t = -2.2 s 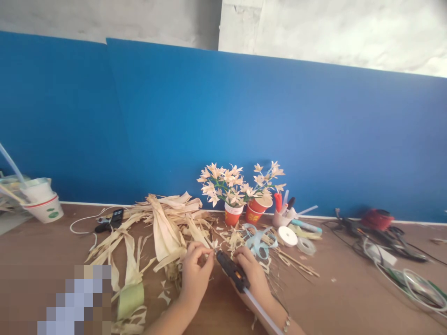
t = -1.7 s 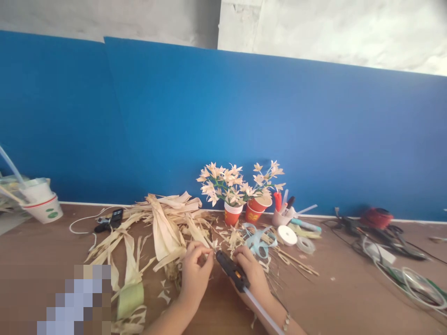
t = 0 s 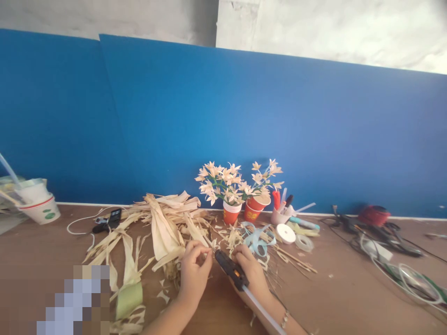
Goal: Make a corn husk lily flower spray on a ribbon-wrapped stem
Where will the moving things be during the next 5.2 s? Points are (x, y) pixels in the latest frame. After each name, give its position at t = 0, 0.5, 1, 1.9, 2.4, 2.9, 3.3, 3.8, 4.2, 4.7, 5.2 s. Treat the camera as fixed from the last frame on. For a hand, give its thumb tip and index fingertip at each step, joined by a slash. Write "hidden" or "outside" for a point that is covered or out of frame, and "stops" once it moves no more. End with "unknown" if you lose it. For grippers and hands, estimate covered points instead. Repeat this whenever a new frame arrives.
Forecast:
black hot glue gun: (231, 269) (231, 269) (232, 268) (247, 248) (300, 255) (306, 273) stops
small corn husk lily flower: (212, 245) (212, 245) (212, 244) (220, 249) (210, 241) (211, 242) (211, 242) (216, 247) (218, 250) stops
small corn husk petal: hidden hidden hidden (225, 270) (225, 270) (225, 270) (219, 259) (221, 255) (220, 253) hidden hidden
left hand: (210, 251)/(212, 256) (210, 251)/(213, 256) (210, 250)/(212, 255) (214, 253)/(216, 256) (207, 246)/(208, 250) (208, 247)/(209, 251) (209, 247)/(211, 252) (214, 253)/(215, 257) (218, 256)/(218, 261) stops
right hand: (234, 268)/(234, 270) (234, 267)/(234, 271) (235, 268)/(234, 270) (248, 261)/(245, 255) (299, 268)/(301, 261) (237, 264)/(235, 266) (220, 260)/(222, 259) (224, 257)/(220, 257) (227, 256)/(224, 261) stops

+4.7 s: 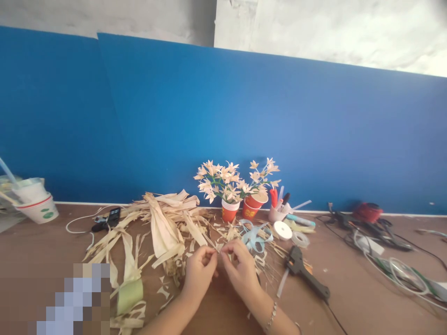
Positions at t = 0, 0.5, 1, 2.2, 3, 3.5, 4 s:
right hand: (226, 252)/(223, 256) (226, 253)/(223, 257) (227, 254)/(223, 256) (222, 252)/(226, 262) (218, 259)/(221, 268) (222, 258)/(224, 266) (223, 260)/(224, 267)

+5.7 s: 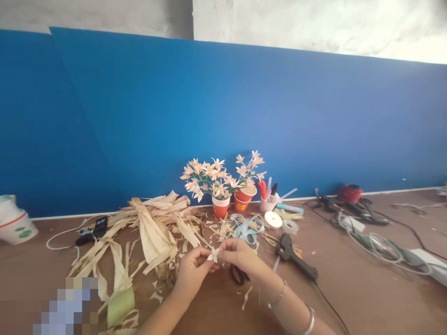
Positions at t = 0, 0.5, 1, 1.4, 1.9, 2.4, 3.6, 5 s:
small corn husk lily flower: (214, 255) (213, 255) (214, 258) (211, 253) (210, 252) (209, 251) (204, 241) (202, 241)
black-handled scissors: (237, 273) (237, 273) (237, 273) (237, 273) (237, 273) (237, 265) (237, 258) (233, 269)
left hand: (217, 259)/(213, 259) (212, 258)/(211, 260) (213, 260)/(213, 264) (213, 257)/(214, 254) (210, 256)/(209, 264) (208, 255)/(205, 264) (206, 245)/(207, 249) (203, 245)/(203, 249)
right hand: (217, 256)/(219, 258) (216, 256)/(215, 258) (218, 256)/(215, 259) (216, 255)/(212, 257) (229, 246)/(224, 248) (245, 271)/(239, 258) (249, 262)/(237, 253) (242, 276)/(231, 273)

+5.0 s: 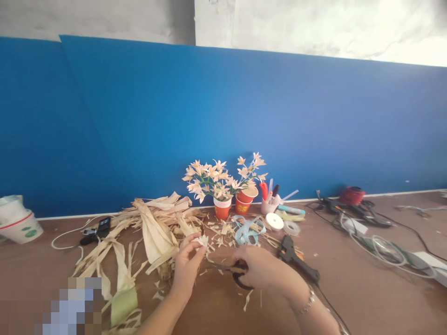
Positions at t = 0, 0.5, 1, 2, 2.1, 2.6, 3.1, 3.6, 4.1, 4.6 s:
small corn husk lily flower: (203, 242) (214, 251) (219, 253) (207, 245) (208, 245) (212, 249) (205, 245) (207, 246) stops
black-handled scissors: (235, 270) (233, 281) stops
loose light blue ribbon: (247, 231) (247, 231) (247, 231) (244, 232) (245, 233) (246, 222) (246, 223) (252, 225) stops
left hand: (205, 246)/(205, 250) (208, 254)/(212, 257) (213, 257)/(219, 256) (204, 246)/(208, 245) (203, 246)/(207, 245) (202, 252)/(212, 251) (199, 252)/(205, 244) (200, 252)/(208, 245) stops
right hand: (244, 277)/(233, 274) (243, 290)/(232, 277) (225, 255)/(226, 257) (252, 236)/(247, 237) (256, 231)/(252, 233) (254, 227)/(250, 228) (258, 227)/(253, 216) (233, 242)/(230, 244) (233, 244)/(229, 247) (227, 243)/(225, 246)

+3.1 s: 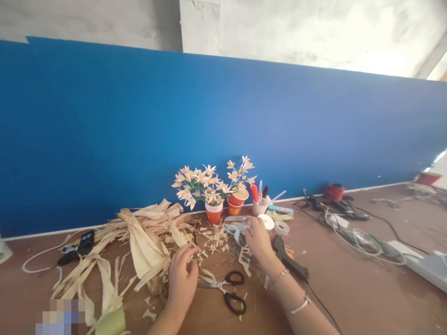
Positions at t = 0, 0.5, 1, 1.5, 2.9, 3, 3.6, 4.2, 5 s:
small corn husk lily flower: (198, 253) (200, 254) (202, 256) (201, 255) (189, 246) (188, 245) (189, 247) (189, 249) (186, 243)
left hand: (192, 261)/(198, 251) (193, 261)/(201, 253) (194, 261)/(202, 255) (195, 260)/(202, 255) (192, 250)/(191, 254) (191, 250)/(191, 254) (191, 249)/(190, 253) (191, 251)/(190, 254) (189, 247)/(188, 252)
right hand: (250, 230)/(245, 219) (226, 247)/(223, 249) (226, 249)/(223, 253) (220, 248)/(219, 252) (213, 231)/(212, 235) (213, 232)/(212, 235) (214, 231)/(213, 232) (198, 229)/(196, 227) (294, 144)/(286, 138)

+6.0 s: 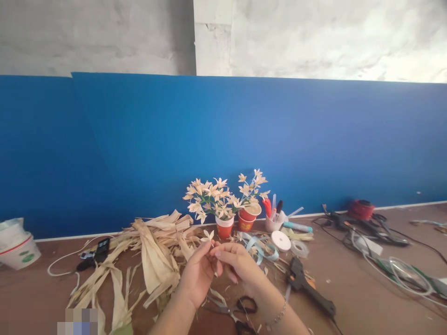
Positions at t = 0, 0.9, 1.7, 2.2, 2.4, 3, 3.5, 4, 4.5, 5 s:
thin wire stem: (224, 273) (228, 279) (229, 280) (230, 282) (229, 282) (229, 283) (229, 283) (227, 283) (225, 283) (228, 284)
left hand: (211, 240)/(215, 243) (213, 243)/(215, 244) (212, 244)/(214, 245) (213, 244)/(216, 246) (212, 244)/(216, 247) (213, 246)/(214, 254) (215, 246)/(217, 250) (212, 242)/(216, 245) (213, 243)/(214, 250) (213, 245)/(216, 252)
right hand: (214, 252)/(209, 257) (217, 252)/(210, 256) (216, 253)/(213, 260) (214, 252)/(215, 264) (213, 251)/(216, 263) (213, 254)/(217, 264) (214, 251)/(218, 263) (210, 253)/(215, 261) (207, 258)/(213, 265) (213, 259)/(215, 265)

